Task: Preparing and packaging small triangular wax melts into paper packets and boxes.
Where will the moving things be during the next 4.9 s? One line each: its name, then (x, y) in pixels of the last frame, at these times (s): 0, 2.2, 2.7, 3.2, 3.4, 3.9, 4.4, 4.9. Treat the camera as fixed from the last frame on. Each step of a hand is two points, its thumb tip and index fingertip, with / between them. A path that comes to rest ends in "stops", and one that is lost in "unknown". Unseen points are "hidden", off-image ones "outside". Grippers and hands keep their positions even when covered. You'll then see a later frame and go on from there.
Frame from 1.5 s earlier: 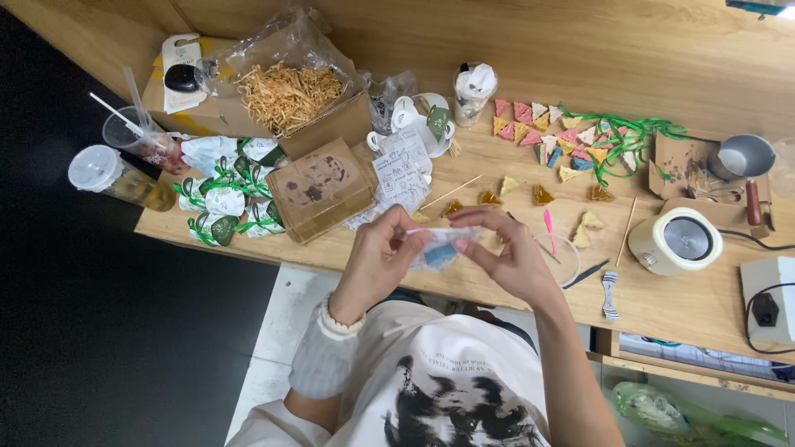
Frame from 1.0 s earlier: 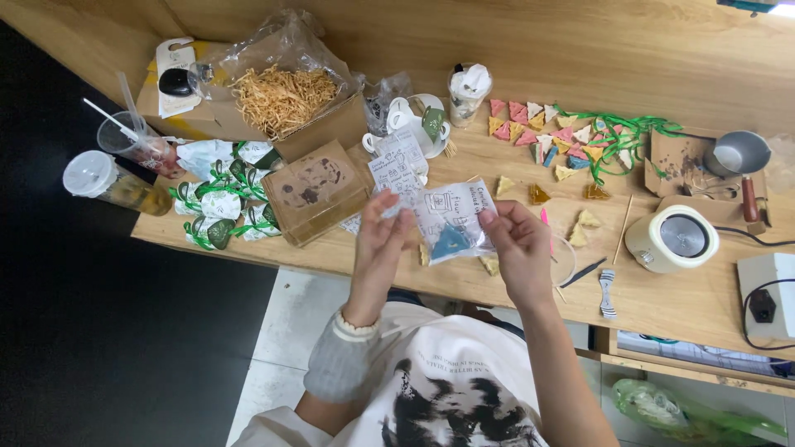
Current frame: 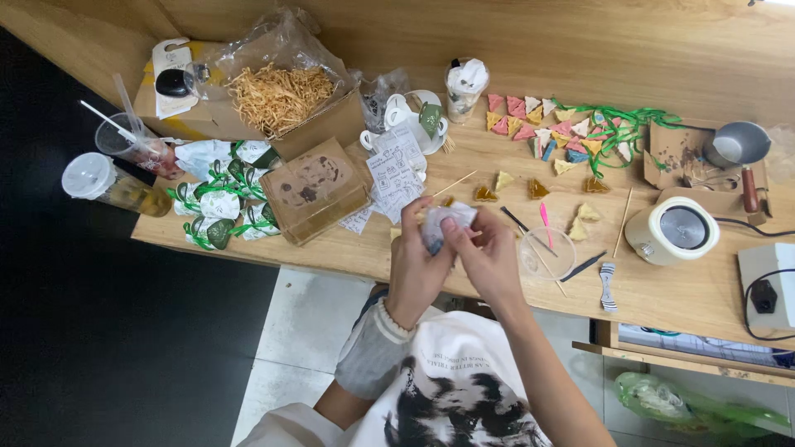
blue wax melt in clear packet with printed paper: (442, 227) (471, 219) (514, 220) (527, 226) (500, 225) (477, 229) (455, 287) (423, 234)
green and white petal-fold paper gift box: (417, 120) (417, 120) (424, 131) (412, 71) (444, 158) (467, 211) (430, 217) (426, 231)
right hand: (446, 224)/(449, 219) (483, 219)/(473, 202) (528, 222)/(519, 208) (538, 228)/(531, 213) (515, 228)/(506, 210) (490, 231)/(477, 219) (459, 271)/(458, 252) (444, 248)/(459, 209)

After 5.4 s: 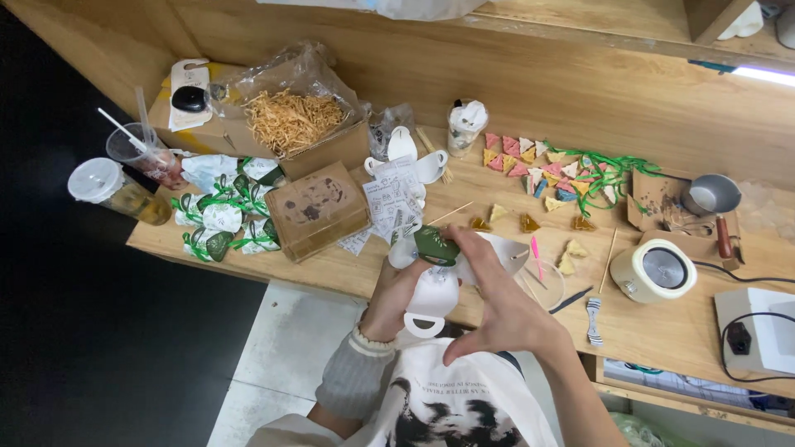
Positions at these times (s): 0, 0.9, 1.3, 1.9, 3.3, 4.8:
green and white petal-fold paper gift box: (437, 258) (448, 257) (450, 259) (455, 257) (378, 235) (340, 202)
left hand: (435, 254)/(442, 239) (448, 261)/(442, 228) (434, 261)/(445, 242) (428, 257)/(440, 238) (356, 249)/(347, 256) (260, 115)/(271, 104)
right hand: (443, 349)/(458, 217) (454, 256)/(453, 243) (459, 254)/(457, 244) (491, 255)/(501, 233) (413, 209)/(408, 203) (336, 28)/(315, 36)

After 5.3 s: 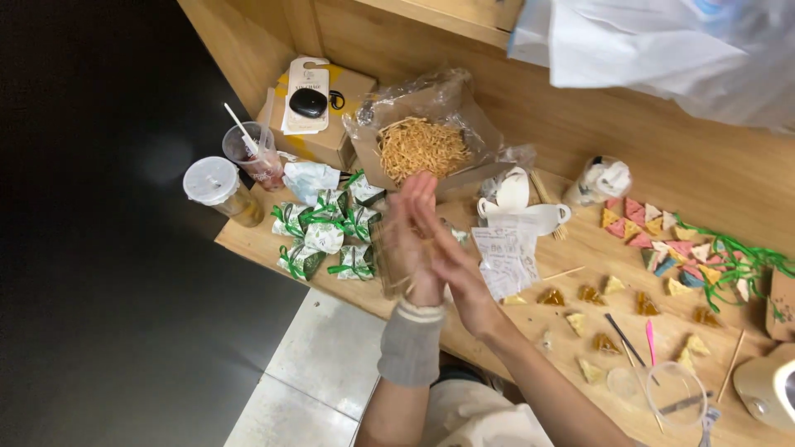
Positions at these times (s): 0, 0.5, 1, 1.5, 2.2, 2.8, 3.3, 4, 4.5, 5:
blue wax melt in clear packet with printed paper: hidden hidden hidden hidden (468, 261) (521, 309) (475, 303) hidden hidden hidden
green and white petal-fold paper gift box: (445, 255) (445, 255) (445, 255) (445, 255) (460, 263) (499, 309) (450, 298) (428, 254) stops
small wad of tan shredded paper: hidden hidden hidden hidden (518, 301) (507, 335) hidden hidden hidden hidden
left hand: (399, 204)/(410, 174) (418, 275)/(429, 240) (441, 307)/(484, 273) (424, 295)/(436, 269) (462, 273)/(458, 233) (510, 303)/(496, 275) (463, 288)/(447, 264) (418, 268)/(386, 224) (394, 154)/(404, 148) (405, 113)/(418, 104)
right hand: (429, 259)/(409, 208) (442, 328)/(432, 280) (452, 294)/(471, 251) (466, 335)/(458, 319) (514, 309)/(523, 297) (525, 355)/(516, 329) (488, 351)/(463, 323) (429, 185)/(401, 148) (466, 170)/(453, 140) (462, 151)/(452, 113)

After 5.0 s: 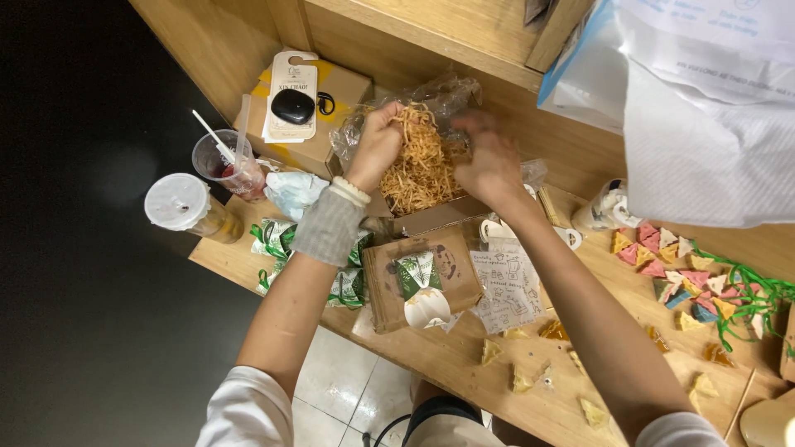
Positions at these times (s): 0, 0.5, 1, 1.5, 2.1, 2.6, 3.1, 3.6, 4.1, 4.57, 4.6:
green and white petal-fold paper gift box: (420, 283) (420, 283) (420, 283) (420, 283) (420, 283) (420, 283) (420, 283) (420, 283) (428, 279) (495, 347) (497, 350)
wad of tan shredded paper: (419, 130) (483, 140) (567, 120) (420, 244) hidden hidden hidden (523, 401) (559, 377) (523, 386) (525, 390)
left hand: (402, 126)/(417, 116) (377, 140)/(385, 130) (393, 173)/(385, 169) (384, 248)/(416, 230) (479, 383)/(493, 391) (454, 397)/(498, 360) (428, 399)/(457, 358) (426, 327)/(398, 274) (432, 277)/(414, 244) (495, 337)/(474, 301) (496, 341)/(475, 305)
right hand: (467, 172)/(456, 128) (497, 142)/(480, 131) (592, 90)/(573, 88) (435, 247)/(420, 241) (523, 361)/(475, 328) (488, 409)/(472, 390) outside/(438, 405) (527, 395)/(516, 386) (563, 379)/(555, 352) (532, 395)/(541, 395) (539, 397)/(548, 399)

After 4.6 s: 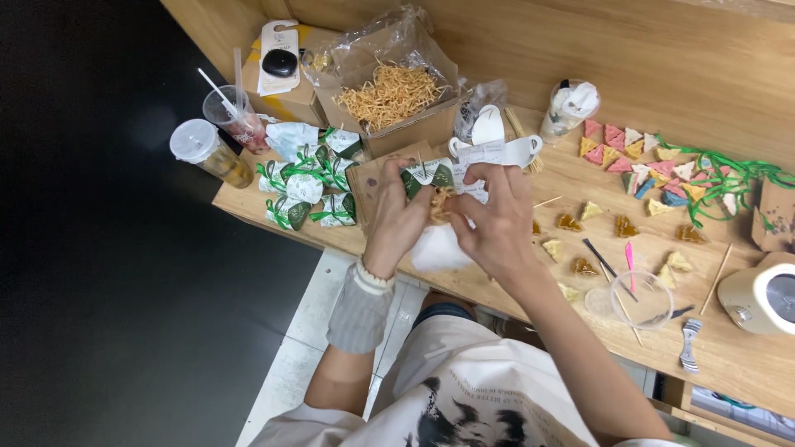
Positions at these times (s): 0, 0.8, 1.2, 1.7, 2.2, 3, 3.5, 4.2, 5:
green and white petal-fold paper gift box: (430, 196) (446, 217) (453, 223) (463, 242) (463, 242) (467, 247) (464, 244) (458, 230) (445, 250)
wad of tan shredded paper: (440, 205) (457, 223) (452, 232) (465, 241) (481, 252) hidden hidden hidden hidden
left hand: (427, 187)/(409, 164) (450, 207)/(434, 179) (446, 201)/(422, 187) (463, 230)/(436, 207) (467, 241)/(432, 206) (478, 246)/(440, 207) (486, 243)/(446, 208) (460, 250)/(431, 203) (428, 247)/(434, 228)
right hand: (453, 211)/(457, 206) (474, 242)/(459, 207) (470, 292)/(513, 218) (469, 305)/(501, 238) (540, 278)/(518, 246) (512, 261)/(512, 248) (483, 281)/(476, 264) (483, 266)/(503, 222) (456, 265)/(455, 251)

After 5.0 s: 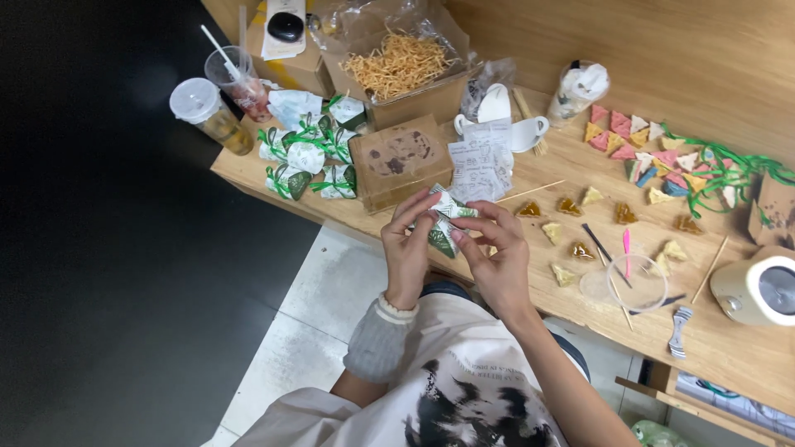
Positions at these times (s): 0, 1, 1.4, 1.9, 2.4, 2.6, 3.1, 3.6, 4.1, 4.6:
green and white petal-fold paper gift box: (445, 220) (396, 155) stops
green ribbon: hidden hidden hidden (711, 182) (693, 131) (560, 200) (444, 214) (424, 140) (402, 133) (395, 139)
left hand: (428, 215)/(435, 197) (388, 211)/(384, 200) (415, 219)/(415, 213) (473, 228)/(471, 220) (530, 214)/(530, 183) (534, 214)/(536, 176) (424, 198)/(423, 194) (379, 144)/(381, 135) (373, 139)/(368, 137) (390, 152)/(390, 141)
right hand: (455, 234)/(455, 220) (435, 178)/(440, 174) (656, 206)/(655, 202) (678, 205)/(686, 202) (682, 151)/(678, 153) (548, 200)/(549, 201) (431, 202)/(425, 191) (405, 132)/(404, 129) (409, 142)/(405, 135) (402, 143)/(402, 142)

